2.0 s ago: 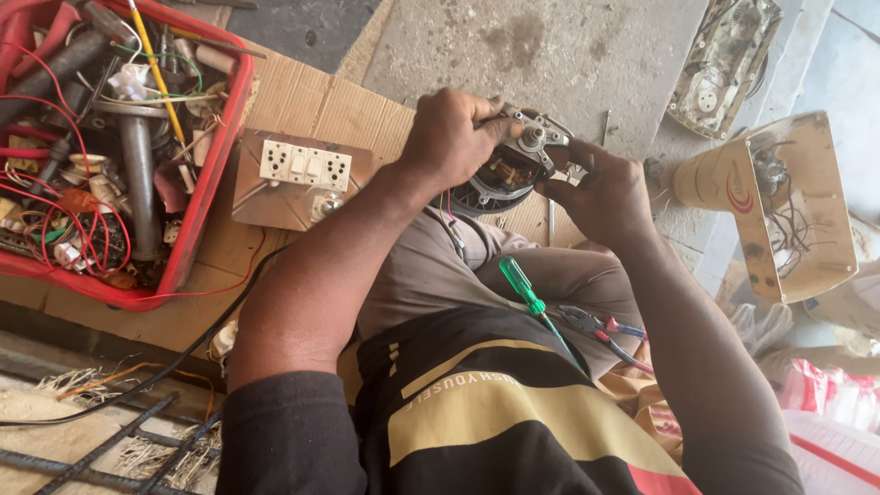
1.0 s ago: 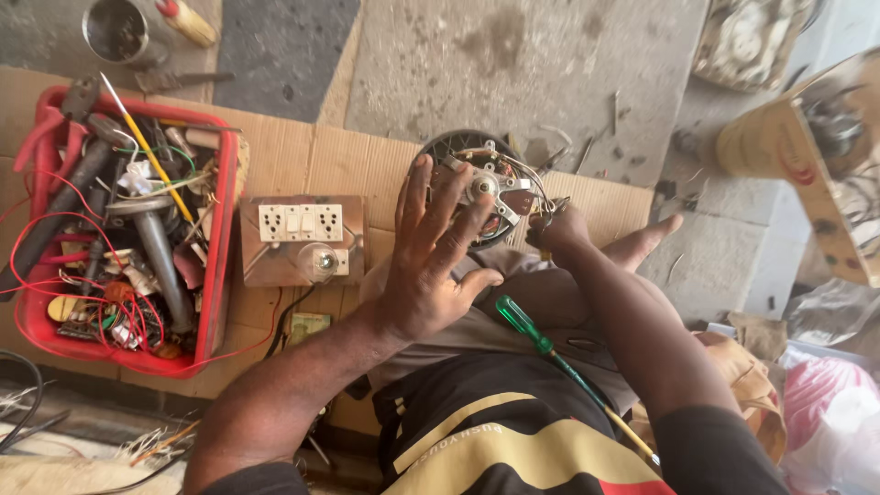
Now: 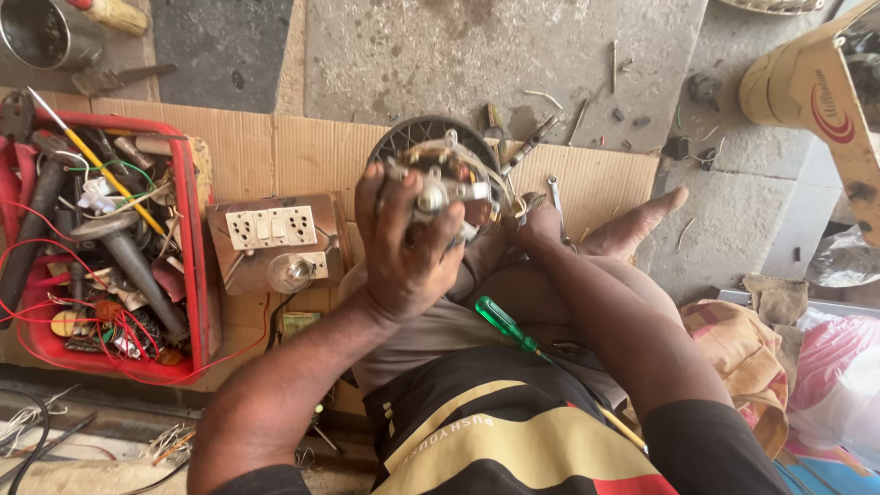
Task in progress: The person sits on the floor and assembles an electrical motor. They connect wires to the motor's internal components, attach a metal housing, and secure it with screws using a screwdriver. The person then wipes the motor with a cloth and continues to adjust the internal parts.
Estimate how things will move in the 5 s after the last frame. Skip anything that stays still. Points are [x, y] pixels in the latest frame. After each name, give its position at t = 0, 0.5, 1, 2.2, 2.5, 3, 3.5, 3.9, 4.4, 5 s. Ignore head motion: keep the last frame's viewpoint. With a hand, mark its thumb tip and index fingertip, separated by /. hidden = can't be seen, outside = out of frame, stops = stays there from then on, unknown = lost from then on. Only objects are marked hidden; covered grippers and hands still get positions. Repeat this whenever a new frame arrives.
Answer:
electric motor with metal housing and wires: [440, 193] [458, 160] [452, 157] [469, 180] [492, 191] [484, 156] [484, 123] [488, 123] [458, 160] [462, 158]
left hand: [465, 217]/[457, 206] [490, 189]/[484, 139] [470, 188]/[475, 141] [512, 277]/[369, 160] [482, 244]/[455, 160] [414, 169]/[446, 145] [405, 153]/[457, 138] [428, 164]/[451, 153] [403, 207]/[433, 185] [359, 273]/[366, 269]
right hand: [485, 207]/[508, 189] [529, 236]/[523, 237] [443, 232]/[503, 163] [500, 266]/[562, 157] [512, 265]/[568, 152] [478, 203]/[485, 97] [475, 145]/[485, 71] [481, 148]/[484, 63] [450, 218]/[432, 124] [581, 159]/[593, 146]

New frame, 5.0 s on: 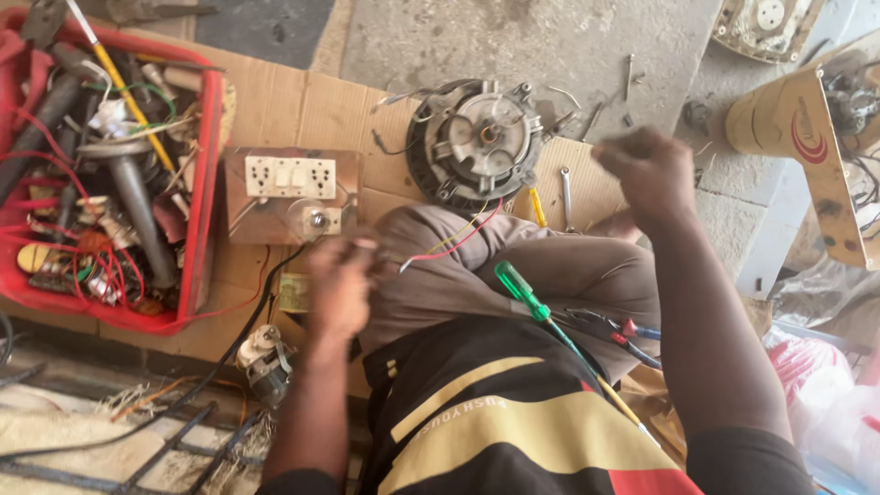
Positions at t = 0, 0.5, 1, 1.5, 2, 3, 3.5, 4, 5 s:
electric motor with metal housing and wires: [484, 140] [462, 168] [428, 162] [437, 151] [454, 147] [474, 178] [481, 151] [478, 149] [461, 146]
long metal screw: [591, 121] [591, 121] [591, 121] [591, 121] [591, 121] [591, 121] [544, 172] hidden hidden
left hand: [371, 237]/[376, 235] [479, 217]/[499, 70] [443, 202]/[465, 104] [458, 189]/[458, 94] [467, 200]/[465, 90] [484, 228]/[484, 101] [481, 209]/[485, 86] [476, 201]/[482, 86] [466, 204]/[475, 84]
right hand: [597, 151]/[607, 142] [500, 224]/[519, 165] [480, 205]/[500, 160] [474, 196]/[492, 145] [513, 187]/[506, 150] [618, 128]/[613, 129] [595, 167]/[592, 163] [516, 174]/[516, 166] [504, 173]/[505, 157]

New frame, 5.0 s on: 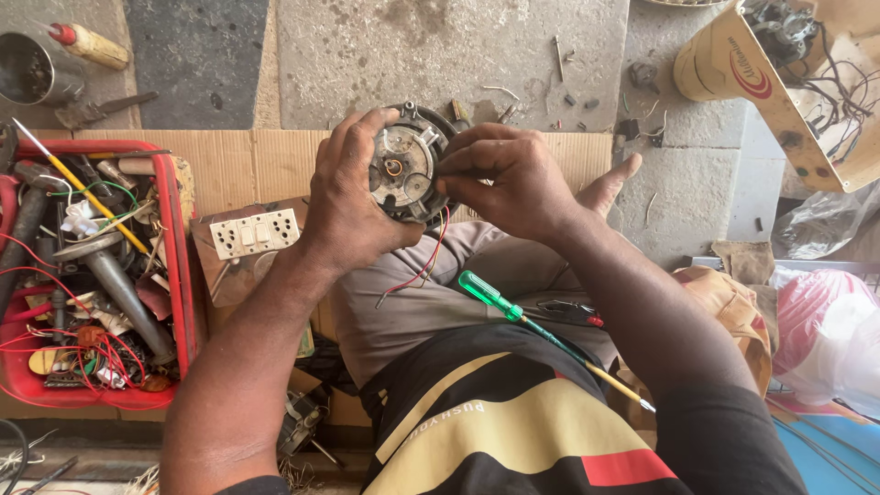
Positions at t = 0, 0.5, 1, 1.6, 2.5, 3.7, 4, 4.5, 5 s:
left hand: [419, 223]/[391, 111] [429, 224]/[388, 110] [432, 221]/[391, 109] [431, 224]/[392, 107] [411, 230]/[383, 118] [385, 218]/[373, 123] [388, 217]/[374, 123] [405, 216]/[387, 117] [396, 216]/[393, 116]
right hand: [443, 187]/[440, 172] [446, 188]/[454, 176] [439, 192]/[444, 173] [471, 207]/[466, 198] [457, 203]/[451, 164] [432, 206]/[433, 160] [430, 225]/[443, 162] [457, 238]/[461, 187] [459, 193]/[461, 167]

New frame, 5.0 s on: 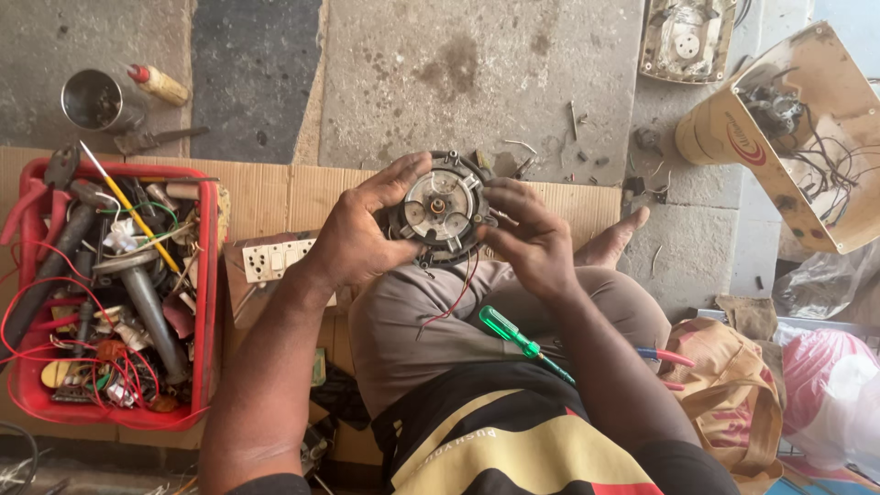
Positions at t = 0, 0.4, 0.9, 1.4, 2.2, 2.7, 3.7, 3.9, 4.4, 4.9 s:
left hand: [423, 250]/[430, 160] [427, 260]/[429, 160] [432, 252]/[427, 161] [431, 254]/[426, 163] [436, 254]/[428, 164] stops

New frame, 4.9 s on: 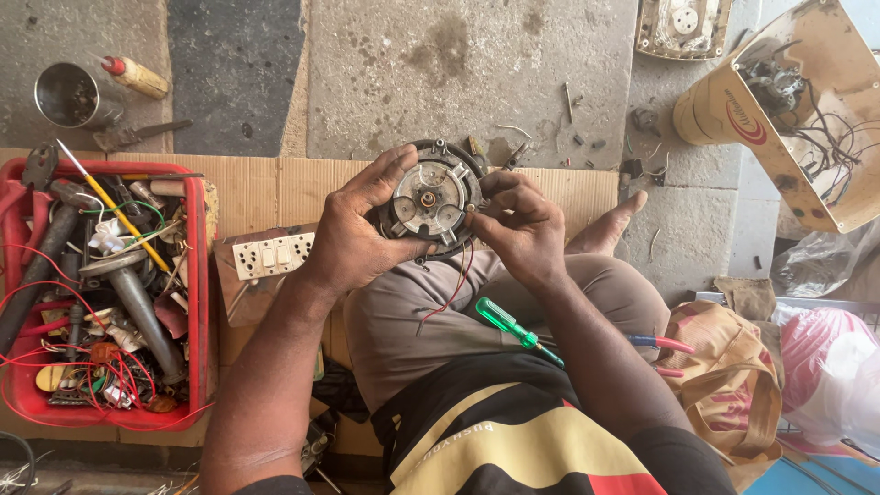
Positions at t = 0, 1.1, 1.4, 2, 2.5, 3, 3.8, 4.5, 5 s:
right hand: [473, 221]/[482, 211] [475, 219]/[476, 205] [471, 219]/[481, 214] [473, 220]/[480, 208] [473, 219]/[484, 208] [473, 219]/[484, 207] [470, 221]/[477, 210] [465, 214]/[469, 199] [468, 216]/[467, 200]

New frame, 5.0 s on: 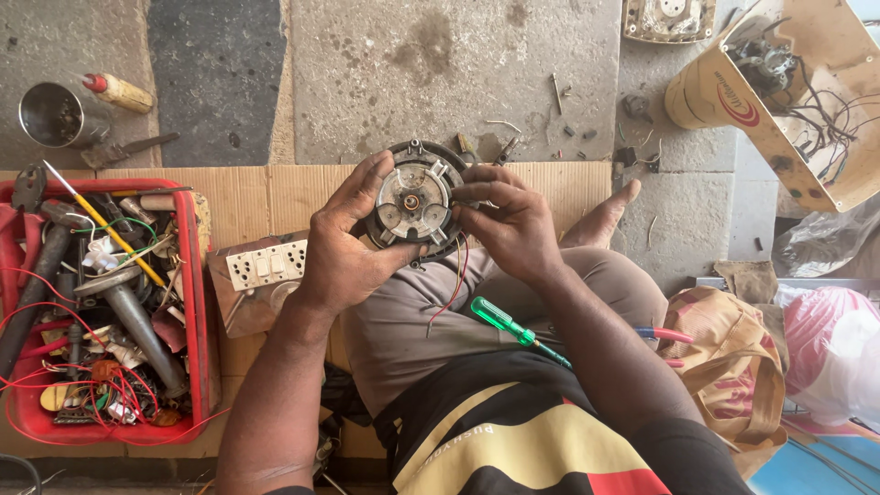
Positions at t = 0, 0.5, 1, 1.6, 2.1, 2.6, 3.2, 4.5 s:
electric motor with metal housing and wires: [414, 202] [410, 198] [402, 204] [398, 232] [406, 313] [438, 256] [446, 193] [437, 195]
long metal screw: [557, 94] [557, 94] [557, 94] [557, 94] [552, 95] [547, 97] [419, 204] hidden
left hand: [428, 247]/[394, 156] [423, 241]/[385, 152] [427, 240]/[363, 172] [428, 286]/[350, 222] [359, 334]/[346, 304] [382, 281]/[385, 260] [401, 219]/[420, 210] [420, 191]/[438, 185]
right hand: [460, 215]/[458, 199] [451, 206]/[453, 197] [447, 193]/[446, 179] [467, 197]/[458, 182] [551, 91]/[554, 83] [568, 58]/[564, 51] [444, 193]/[429, 183] [436, 202]/[417, 194]

